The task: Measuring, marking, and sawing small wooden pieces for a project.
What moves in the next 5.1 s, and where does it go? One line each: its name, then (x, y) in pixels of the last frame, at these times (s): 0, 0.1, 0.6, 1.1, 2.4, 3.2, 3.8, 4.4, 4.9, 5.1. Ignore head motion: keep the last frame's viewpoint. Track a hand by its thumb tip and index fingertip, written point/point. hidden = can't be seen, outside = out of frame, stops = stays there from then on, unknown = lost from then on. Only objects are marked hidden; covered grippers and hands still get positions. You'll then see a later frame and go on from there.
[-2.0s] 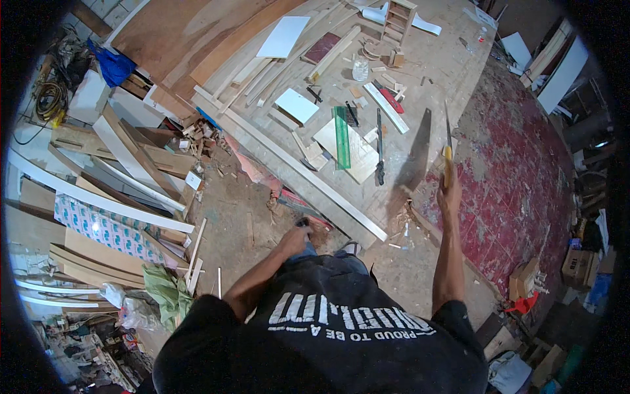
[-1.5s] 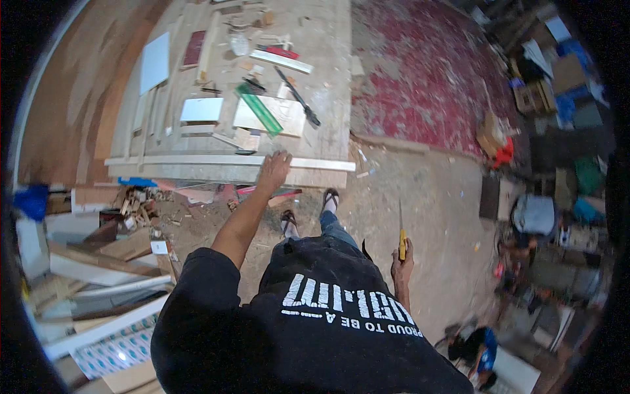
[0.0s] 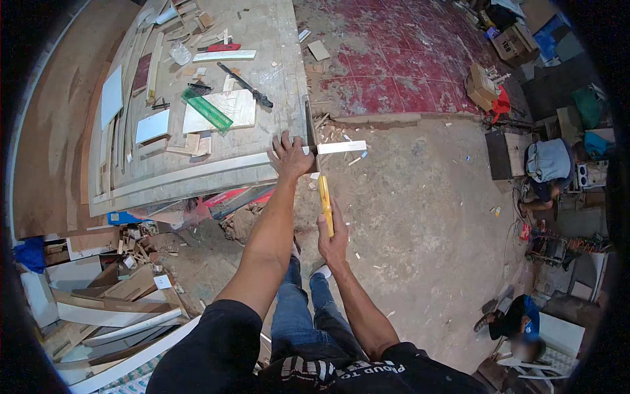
hand saw with yellow handle: (322, 177) (321, 179) (333, 167) (329, 177) (346, 196) (325, 169) (332, 223) (324, 151) (325, 152) (327, 179)
right hand: (322, 216)/(334, 198) (320, 218)/(332, 200) (337, 211)/(344, 199) (332, 219)/(339, 208) (352, 253)/(359, 240) (329, 202)/(336, 190) (340, 272)/(347, 259) (334, 190)/(339, 178) (331, 192)/(338, 180) (334, 216)/(341, 203)

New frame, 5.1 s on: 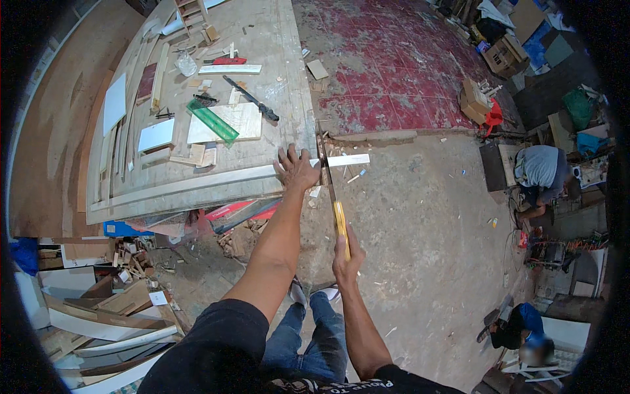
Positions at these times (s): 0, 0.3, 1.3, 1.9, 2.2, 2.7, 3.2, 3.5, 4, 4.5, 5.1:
hand saw with yellow handle: (334, 195) (331, 205) (337, 172) (334, 213) (331, 178) (332, 205) (334, 199) (334, 211) (337, 193) (332, 170) (333, 167)
right hand: (342, 231)/(347, 219) (340, 241)/(347, 228) (343, 219)/(350, 206) (341, 252)/(347, 238) (339, 226)/(345, 211) (341, 243)/(345, 228) (341, 239)/(345, 224) (339, 247)/(343, 232) (345, 238)/(348, 224) (341, 204)/(342, 193) (339, 192)/(342, 183)

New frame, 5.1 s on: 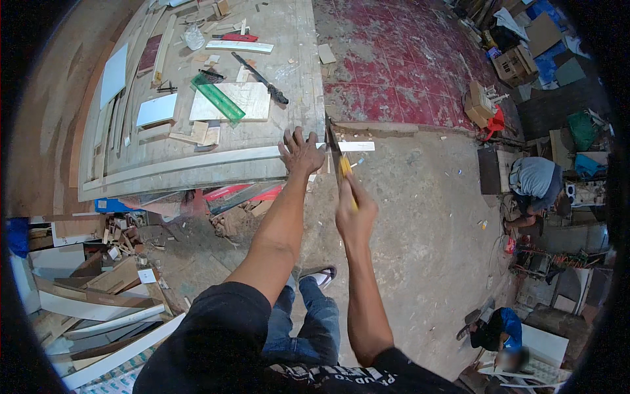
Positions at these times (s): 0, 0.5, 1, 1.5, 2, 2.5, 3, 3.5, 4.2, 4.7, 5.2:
hand saw with yellow handle: (341, 160) (338, 147) (333, 158) (338, 149) (342, 147) (336, 158) (338, 164) (335, 149) (330, 142) (342, 143) (341, 150)
right hand: (345, 185)/(347, 176) (344, 170)/(346, 161) (344, 180)/(347, 171) (338, 164)/(341, 157) (349, 152)/(354, 147) (346, 177)/(350, 168) (345, 188)/(349, 178) (343, 173)/(346, 162) (338, 158)/(341, 152) (345, 162)/(349, 154) (346, 178)/(350, 168)

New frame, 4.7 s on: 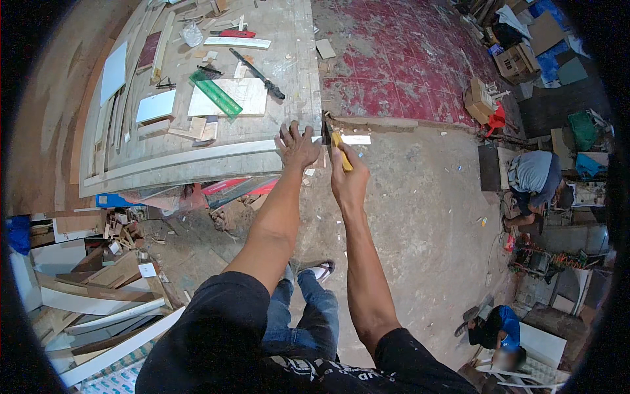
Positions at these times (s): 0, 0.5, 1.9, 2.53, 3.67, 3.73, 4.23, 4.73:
hand saw with yellow handle: (334, 137) (333, 144) (364, 230) (382, 268) (389, 167) (396, 171) (379, 169) (407, 152)
long white wooden strip: (213, 153) (212, 151) (208, 152) (181, 170) stops
short white wooden piece: hidden hidden hidden (325, 156) (325, 156) (347, 130) (362, 115) (387, 124)
left hand: (318, 143)/(308, 131) (318, 142)/(307, 131) (314, 141)/(303, 129) (300, 151)/(290, 137) (293, 163)/(291, 152) (306, 167)/(303, 158) (337, 171)/(325, 159) (350, 199)/(344, 180)
right hand: (337, 156)/(341, 148) (337, 172)/(342, 162) (362, 279)/(368, 266) (362, 309)/(361, 298) (368, 225)/(364, 213) (376, 228)/(372, 216) (367, 228)/(362, 215) (388, 219)/(382, 204)

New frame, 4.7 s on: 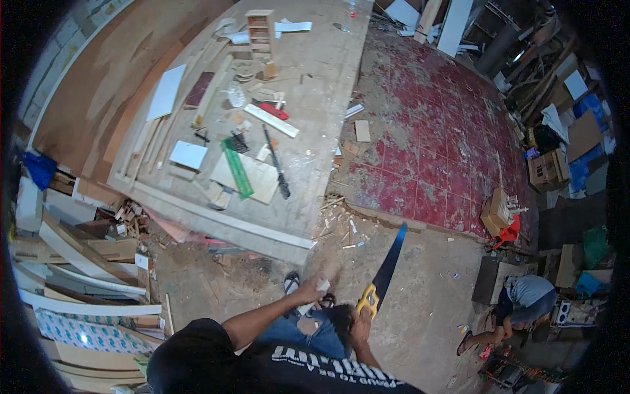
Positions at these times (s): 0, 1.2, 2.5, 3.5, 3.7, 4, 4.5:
hand saw with yellow handle: (384, 273) (304, 142) stops
short white wooden piece: (322, 286) (150, 258) (73, 222) (181, 168) (192, 153) stops
dark red sanding block: (217, 207) (252, 198) (201, 199) (242, 201) (241, 185) (246, 164) (240, 197)
left hand: (322, 293)/(325, 274) (192, 265)/(196, 262) (190, 208)/(195, 205) (229, 141)/(238, 150) (226, 130)/(236, 139) (231, 134)/(239, 144) (235, 127)/(241, 135)
right hand: (351, 318)/(351, 305) (258, 199)/(257, 193) (217, 209)/(221, 202) (248, 212)/(260, 194) (252, 209)/(265, 189) (253, 191)/(266, 170) (255, 206)/(268, 186)

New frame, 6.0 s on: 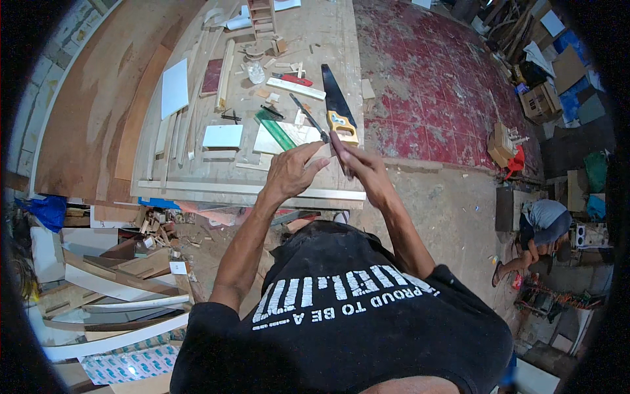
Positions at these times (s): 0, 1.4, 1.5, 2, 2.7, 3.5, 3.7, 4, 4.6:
short white wooden piece: (319, 155) (330, 151) (327, 154) (324, 166) (313, 166) (316, 163) (322, 165) (321, 163) (322, 152)
dark red sanding block: (341, 155) (350, 127) (340, 130) (342, 150) (356, 153) (338, 123) (371, 114) (354, 117) (339, 135)
left hand: (330, 162)/(324, 147) (334, 156)/(332, 140) (334, 158)/(333, 142) (331, 166)/(333, 154) (322, 164)/(325, 148) (315, 147)/(328, 142) (317, 146)/(331, 141) (318, 144)/(331, 138) (320, 153)/(329, 147)
right hand: (343, 152)/(337, 141) (350, 146)/(352, 125) (347, 152)/(345, 130) (352, 168)/(346, 147) (355, 168)/(351, 147) (336, 154)/(331, 134) (360, 137)/(361, 115) (347, 144)/(347, 120) (341, 139)/(339, 142)

